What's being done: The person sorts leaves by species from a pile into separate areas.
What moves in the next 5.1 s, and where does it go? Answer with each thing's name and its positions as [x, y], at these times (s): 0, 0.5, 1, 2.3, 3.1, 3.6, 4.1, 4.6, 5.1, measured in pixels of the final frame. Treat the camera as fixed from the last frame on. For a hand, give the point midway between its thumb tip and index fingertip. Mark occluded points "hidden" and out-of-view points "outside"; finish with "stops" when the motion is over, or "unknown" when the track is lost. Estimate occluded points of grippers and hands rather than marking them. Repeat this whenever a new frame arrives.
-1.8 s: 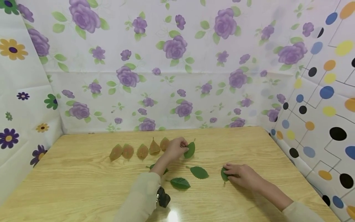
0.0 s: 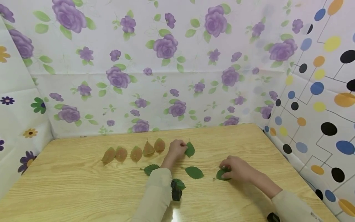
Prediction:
green leaf: [223, 175] [224, 175] [222, 168] [200, 143] [201, 145] stops
left hand: [185, 146] [184, 146] [185, 147] [184, 146] [185, 146] [184, 144] [184, 145] [182, 142] [179, 139]
right hand: [218, 171] [218, 171] [216, 164] [200, 140] stops

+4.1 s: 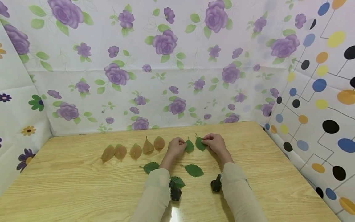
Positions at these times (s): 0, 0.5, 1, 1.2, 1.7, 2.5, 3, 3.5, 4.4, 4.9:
left hand: [184, 143] [181, 140] [178, 137] [172, 143] [154, 168] [152, 173] [151, 174] [151, 174] [152, 172] [152, 170]
right hand: [200, 140] [200, 140] [200, 140] [200, 140] [200, 139] [201, 138] [202, 136] [190, 147] [171, 179] [169, 182]

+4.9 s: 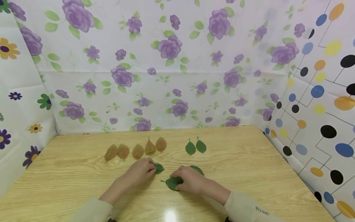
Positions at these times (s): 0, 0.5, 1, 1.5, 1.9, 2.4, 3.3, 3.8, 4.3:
dark green leaf: [174, 183] [176, 181] [189, 155] [210, 138] [214, 140] [212, 144] [210, 146] stops
right hand: [171, 181] [173, 176] [187, 152] [207, 135] [211, 136] [210, 140] [209, 142] stops

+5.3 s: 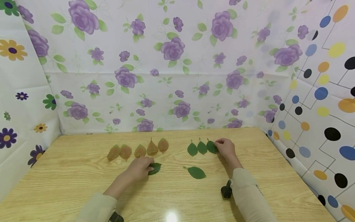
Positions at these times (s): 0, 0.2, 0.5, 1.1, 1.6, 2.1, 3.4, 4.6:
dark green leaf: [154, 168] [154, 168] [153, 169] [153, 170] [153, 170] [154, 171] [179, 148] [182, 147]
left hand: [151, 168] [151, 167] [150, 167] [150, 167] [150, 167] [153, 169] [175, 148] [178, 147]
right hand: [212, 142] [212, 142] [212, 142] [213, 140] [199, 154] [194, 174] stops

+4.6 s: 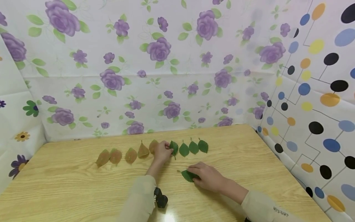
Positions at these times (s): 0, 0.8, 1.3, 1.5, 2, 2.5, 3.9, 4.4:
serrated green leaf: [189, 176] [190, 175] [191, 178] [192, 175] [199, 142] [212, 138] [212, 146] [212, 146]
right hand: [188, 173] [189, 172] [188, 174] [188, 169] [199, 137] [212, 133] [213, 142] [214, 143]

